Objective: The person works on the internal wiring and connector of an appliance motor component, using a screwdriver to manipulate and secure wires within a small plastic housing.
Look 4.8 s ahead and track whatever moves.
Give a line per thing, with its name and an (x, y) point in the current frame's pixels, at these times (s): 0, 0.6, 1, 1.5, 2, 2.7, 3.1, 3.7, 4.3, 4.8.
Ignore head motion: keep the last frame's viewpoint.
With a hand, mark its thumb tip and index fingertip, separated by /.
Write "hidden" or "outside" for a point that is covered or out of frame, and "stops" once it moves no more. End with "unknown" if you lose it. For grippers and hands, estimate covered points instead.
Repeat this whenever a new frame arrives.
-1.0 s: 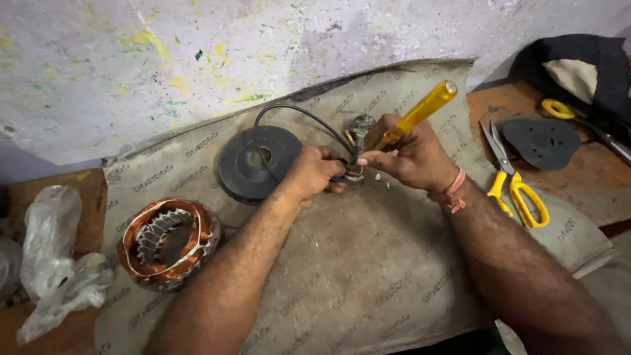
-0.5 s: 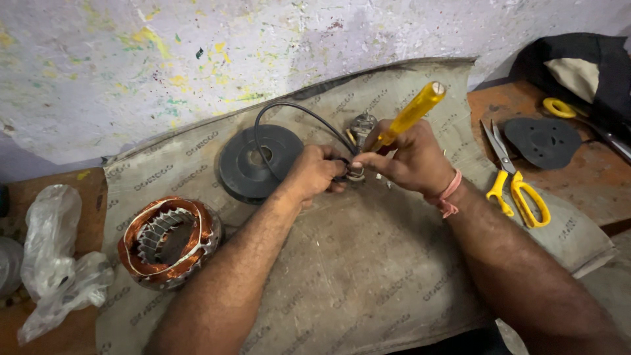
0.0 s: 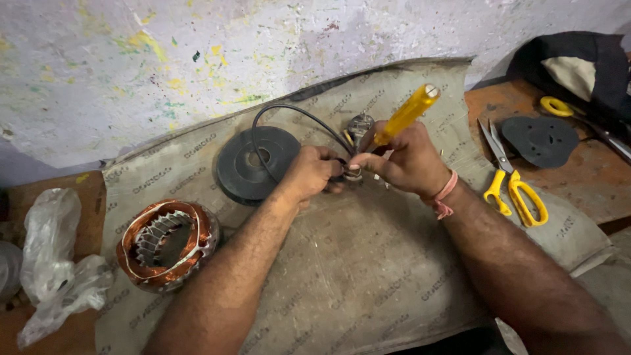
yellow-handled screwdriver: (401, 120) (413, 117) (420, 127) (423, 123) (421, 132) (451, 69) (388, 86) (409, 87) (406, 89) (405, 91)
right hand: (351, 163)/(365, 155) (352, 155)/(372, 152) (353, 158)/(376, 157) (357, 155)/(371, 156) (352, 160)/(374, 163) (405, 112)/(414, 105) (395, 92)/(390, 81) (400, 96)/(434, 34) (401, 97)/(434, 37) (400, 101)/(432, 42)

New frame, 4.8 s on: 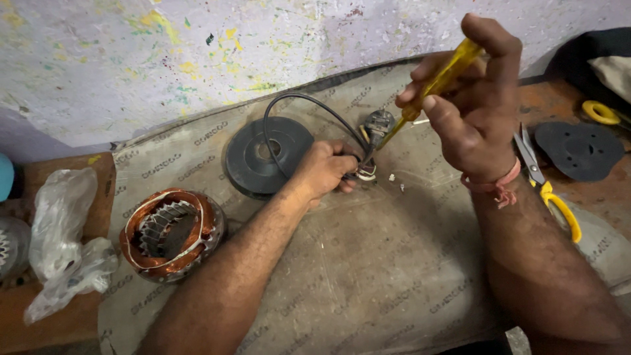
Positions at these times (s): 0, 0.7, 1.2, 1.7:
yellow-handled screwdriver: (434, 88) (433, 90) (432, 95) (430, 101)
right hand: (427, 99)/(472, 33) (428, 100)/(469, 36) (428, 108)/(466, 48) (425, 110)/(461, 48)

